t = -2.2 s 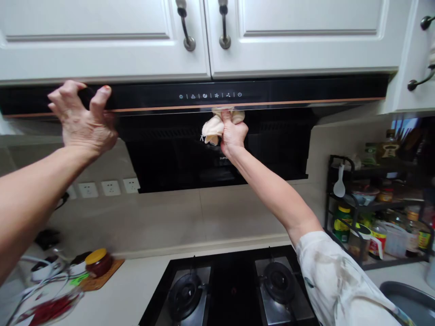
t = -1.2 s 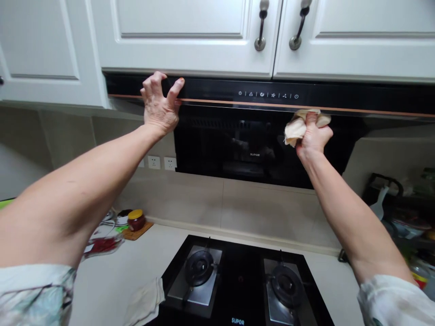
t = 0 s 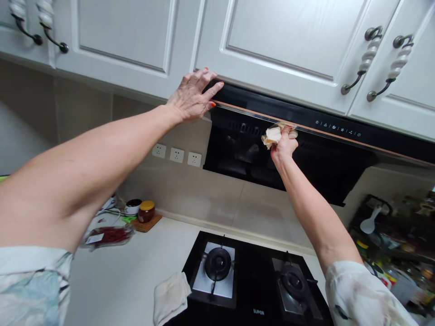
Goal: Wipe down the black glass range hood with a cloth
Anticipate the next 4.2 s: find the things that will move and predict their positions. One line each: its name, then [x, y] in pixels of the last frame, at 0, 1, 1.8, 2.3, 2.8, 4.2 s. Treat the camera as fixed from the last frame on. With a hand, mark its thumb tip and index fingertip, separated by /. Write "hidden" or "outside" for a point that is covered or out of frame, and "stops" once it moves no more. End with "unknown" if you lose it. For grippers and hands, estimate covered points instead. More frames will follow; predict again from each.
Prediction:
beige cleaning cloth: [276, 135] [230, 125] [241, 125] [201, 124] hidden [243, 126]
right hand: [285, 119]/[283, 129] [234, 107]/[236, 114] [248, 107]/[247, 120] [197, 101]/[201, 110] unknown

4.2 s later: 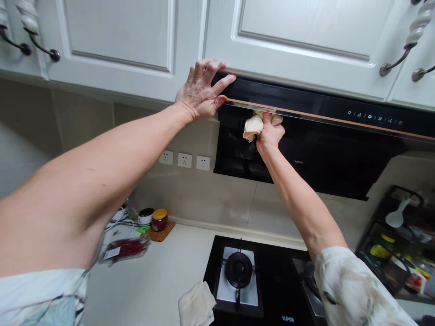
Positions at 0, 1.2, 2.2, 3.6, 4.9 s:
beige cleaning cloth: [257, 124] [252, 125] hidden [346, 112] [383, 127]
right hand: [264, 106]/[266, 115] [255, 107]/[256, 118] unknown

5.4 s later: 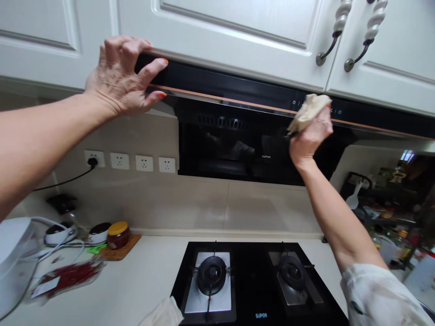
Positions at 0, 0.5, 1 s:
beige cleaning cloth: [309, 110] [154, 83] [223, 109]
left hand: [164, 99]/[167, 60] [158, 88]/[167, 62] [162, 99]/[164, 58]
right hand: [309, 118]/[311, 107] [145, 100]/[163, 108] [223, 121]/[220, 107]

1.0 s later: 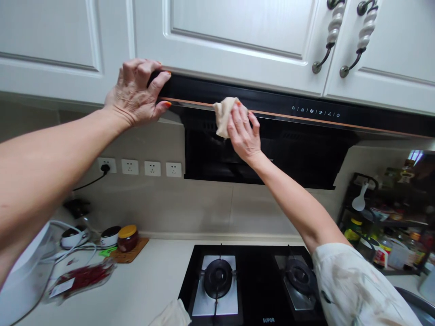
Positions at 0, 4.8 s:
beige cleaning cloth: [226, 115] [273, 129]
left hand: [170, 109]/[171, 72] [176, 103]/[157, 71]
right hand: [227, 127]/[223, 114] [265, 136]/[274, 129]

